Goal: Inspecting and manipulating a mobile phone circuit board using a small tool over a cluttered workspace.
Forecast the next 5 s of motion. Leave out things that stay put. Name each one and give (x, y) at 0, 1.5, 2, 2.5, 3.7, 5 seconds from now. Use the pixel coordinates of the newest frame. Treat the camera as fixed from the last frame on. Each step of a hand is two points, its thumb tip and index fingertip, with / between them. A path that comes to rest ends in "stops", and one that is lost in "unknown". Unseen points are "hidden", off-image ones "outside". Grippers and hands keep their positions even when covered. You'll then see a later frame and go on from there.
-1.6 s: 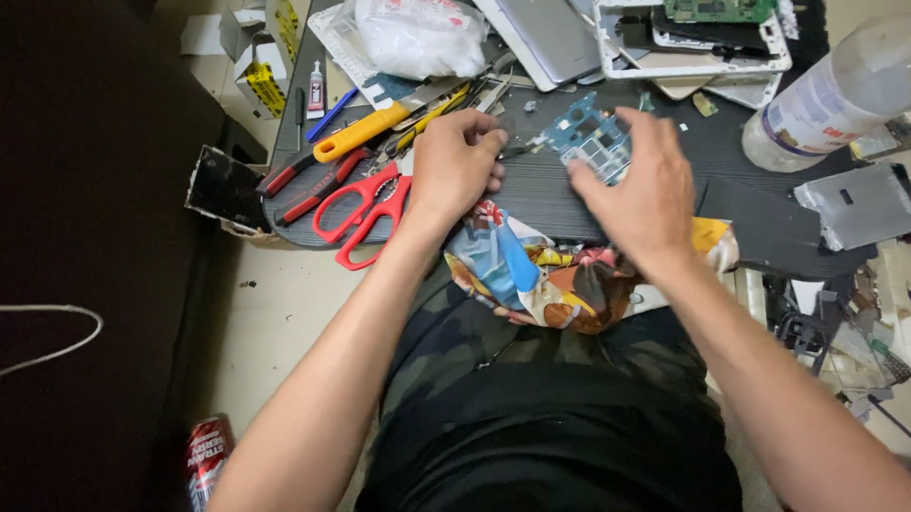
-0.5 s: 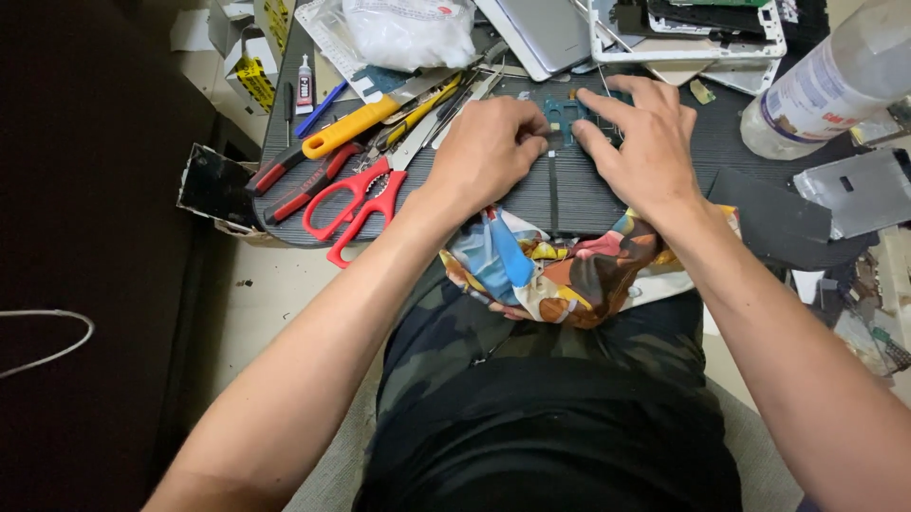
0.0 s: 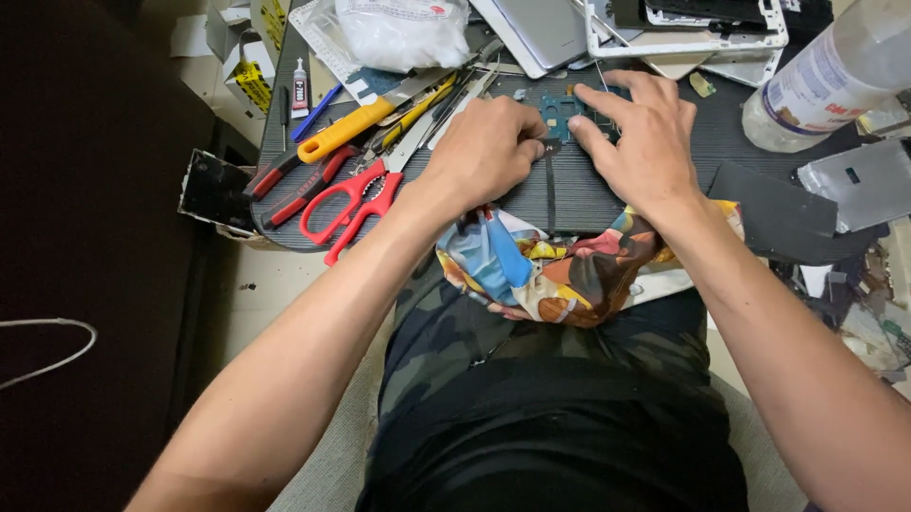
red-handled scissors: (362, 193) (362, 193) (316, 221) (419, 211) (424, 215) (400, 218)
yellow-handled knife: (359, 122) (359, 122) (362, 115) (376, 106) (372, 91) (356, 113)
yellow and black utility cutter: (419, 110) (419, 110) (419, 110) (423, 111) (428, 88) (426, 110)
metal tweezers: (463, 102) (463, 102) (463, 102) (463, 102) (463, 102) (480, 94)
left hand: (530, 150)/(533, 146) (499, 152)/(502, 139) (373, 152)/(376, 146) (396, 154)/(371, 137) (365, 101)/(347, 67) (506, 151)/(500, 121)
right hand: (577, 124)/(578, 94) (567, 147)/(573, 100) (566, 140)/(576, 103) (564, 139)/(576, 109) (571, 140)/(579, 110) (640, 134)/(646, 105)

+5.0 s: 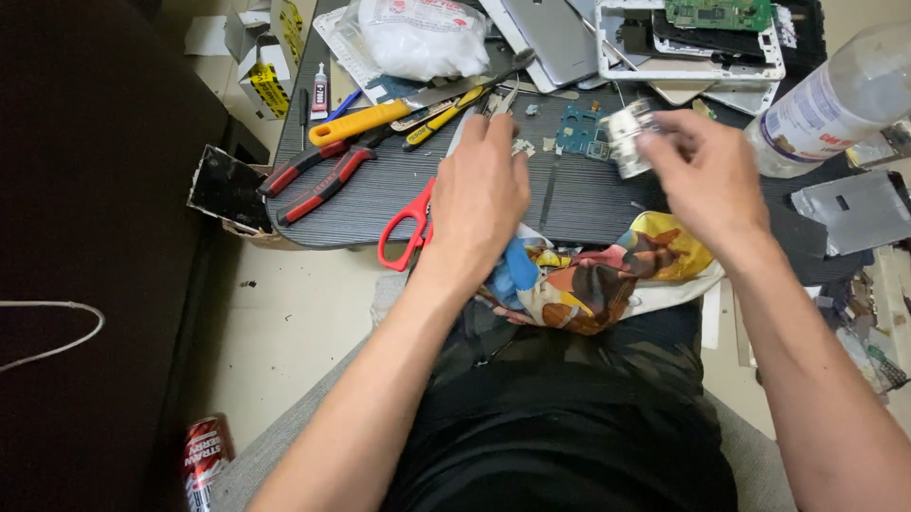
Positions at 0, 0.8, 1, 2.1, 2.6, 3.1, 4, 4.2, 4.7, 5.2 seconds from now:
blue phone circuit board: (584, 135) (584, 135) (595, 135) (592, 135) (584, 129) (585, 132) (580, 147) (592, 156) stops
metal SIM card slot plate: (629, 138) (677, 140) stops
left hand: (519, 159)/(514, 130) (497, 156)/(488, 155) (492, 158)/(487, 153) (562, 157)/(554, 140) (554, 151)/(550, 137) (556, 154)/(554, 141) (574, 166)/(562, 157) (572, 161)/(566, 152) (544, 150)/(533, 140) (542, 162)/(533, 155)
right hand: (648, 148)/(655, 121) (630, 160)/(651, 119) (597, 161)/(627, 111) (634, 133)/(612, 132) (624, 134)/(594, 144) (592, 144)/(591, 165) (570, 196)/(582, 164) (608, 173)/(607, 168) (607, 181)/(607, 159) (633, 176)/(621, 159)

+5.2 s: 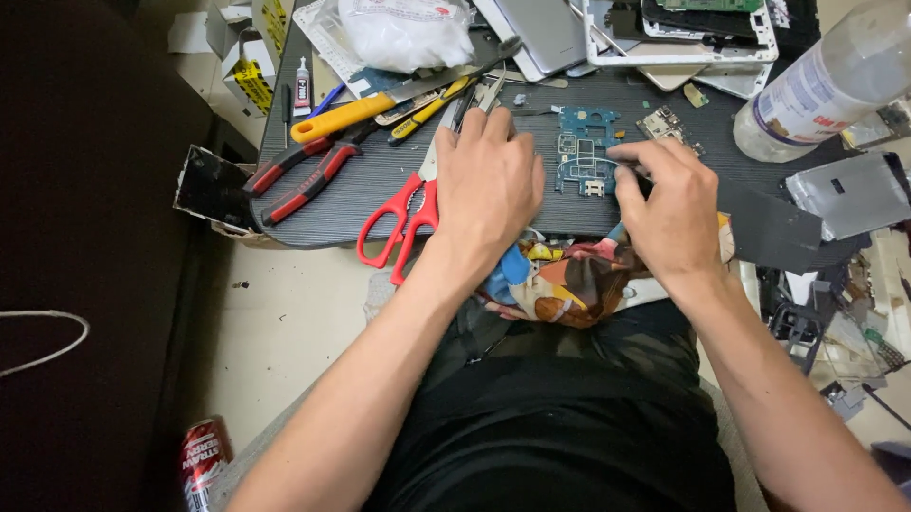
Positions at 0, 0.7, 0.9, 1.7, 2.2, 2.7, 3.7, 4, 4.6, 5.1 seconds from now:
small metal shield cover: hidden hidden hidden hidden hidden hidden (634, 112) (632, 123) (577, 165) (579, 166)
left hand: (532, 156)/(522, 150) (531, 160)/(522, 160) (527, 162)/(519, 155) (567, 190)/(557, 168) (566, 190)/(553, 170) (566, 190)/(553, 167) (560, 160)/(553, 154) (546, 172)/(556, 165) (556, 171)/(542, 153) (571, 180)/(564, 176)
right hand: (624, 169)/(611, 152) (615, 134)/(610, 116) (612, 163)/(611, 147) (673, 152)/(692, 128) (647, 135)/(644, 104) (626, 139)/(626, 115) (615, 126)/(652, 115) (646, 106)/(657, 97) (599, 156)/(594, 163) (595, 157)/(598, 168)

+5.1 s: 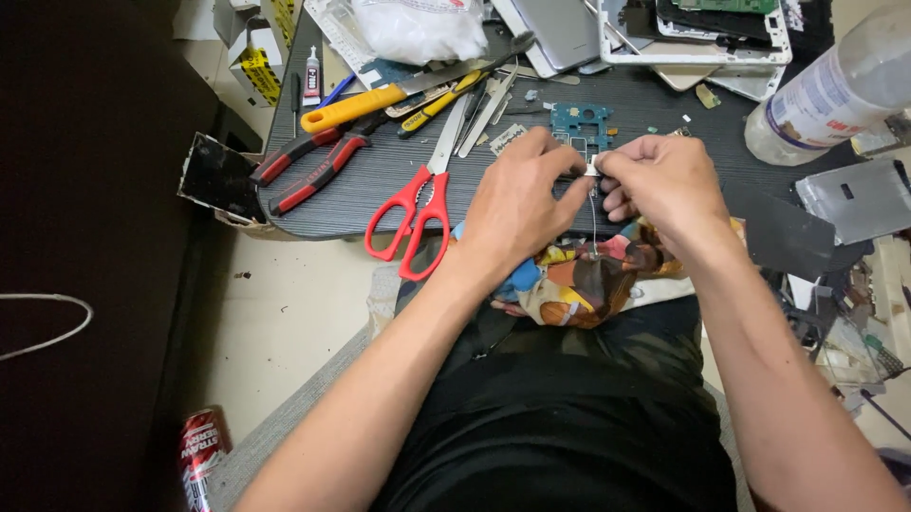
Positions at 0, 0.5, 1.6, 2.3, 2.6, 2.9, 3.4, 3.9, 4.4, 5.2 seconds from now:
small metal shield cover: (591, 166) (578, 170) (575, 171) (582, 167) stops
left hand: (583, 179)/(576, 175) (575, 180)/(550, 196) (557, 180)/(559, 163) (555, 180)/(567, 172) (555, 179)/(569, 170) (553, 176)/(566, 164) (551, 173)/(552, 159) (551, 172)/(550, 161) (552, 172)/(550, 163) (554, 169)/(563, 164)
right hand: (606, 157)/(608, 169) (602, 166)/(607, 176) (599, 166)/(605, 167) (613, 165)/(603, 162) (606, 164)/(604, 162) (598, 165)/(599, 156) (592, 176)/(594, 153) (595, 167)/(590, 151) (602, 171)/(594, 154) (604, 168)/(593, 153)

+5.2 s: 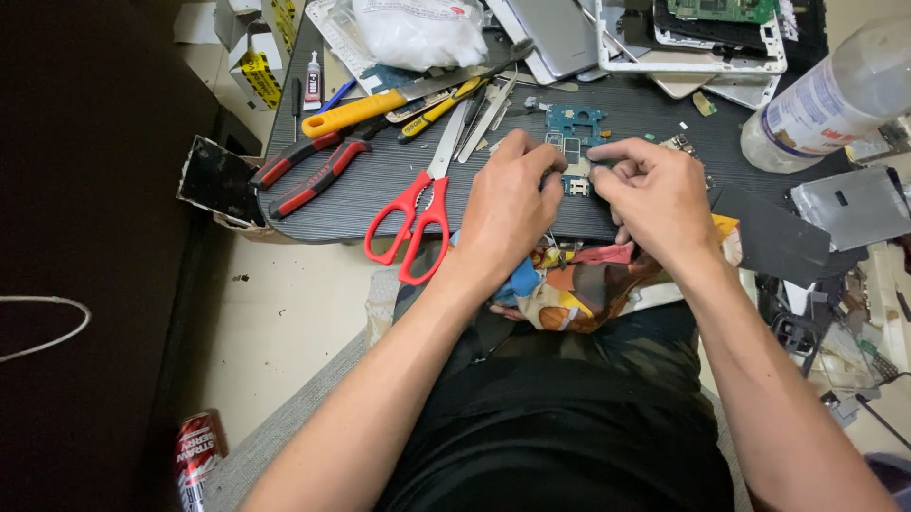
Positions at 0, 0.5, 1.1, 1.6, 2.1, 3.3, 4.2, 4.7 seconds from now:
blue phone circuit board: (574, 146) (572, 146) (576, 147) (572, 147) (580, 141) (592, 135) (600, 144) (597, 160)
small metal shield cover: (576, 168) (578, 168) (583, 168) (580, 171) (581, 166) (586, 165) (602, 170) (597, 180)
left hand: (553, 174)/(562, 169) (553, 173)/(565, 168) (556, 179)/(565, 176) (558, 181)/(564, 177) (567, 184)/(559, 161) (569, 170)/(566, 167) (582, 174)/(576, 185) (487, 137)/(474, 122)
right hand: (603, 173)/(592, 159) (598, 175)/(593, 161) (608, 162)/(607, 158) (596, 165)/(605, 161) (595, 151)/(608, 156) (597, 161)/(599, 146) (635, 151)/(627, 147) (633, 163)/(632, 172)

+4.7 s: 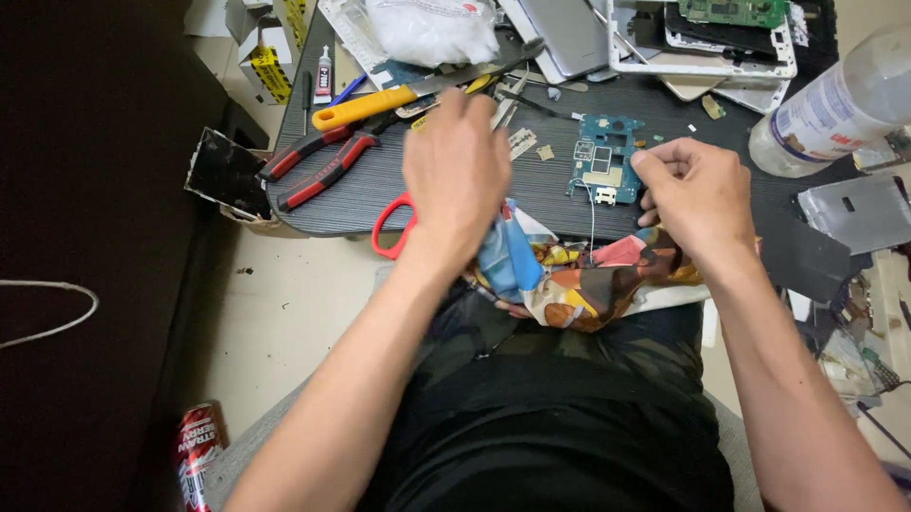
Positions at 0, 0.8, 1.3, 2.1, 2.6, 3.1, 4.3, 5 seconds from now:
red-handled scissors: (399, 218) (446, 238) (426, 212) stops
yellow and black utility cutter: (477, 85) (466, 81) (447, 102) (419, 135) stops
metal tweezers: (505, 108) (485, 99) (497, 87) hidden hidden hidden hidden (476, 106)
left hand: (495, 132)/(483, 116) (458, 112)/(443, 108) (503, 130)/(500, 116) (525, 127)/(519, 102) (517, 127)/(515, 107) (520, 119)/(521, 108) (527, 149)/(511, 130) (594, 143)/(598, 149)
right hand: (641, 162)/(639, 171) (640, 156)/(640, 167) (631, 168)/(643, 157) (635, 177)/(633, 147) (633, 175)/(633, 150) stops

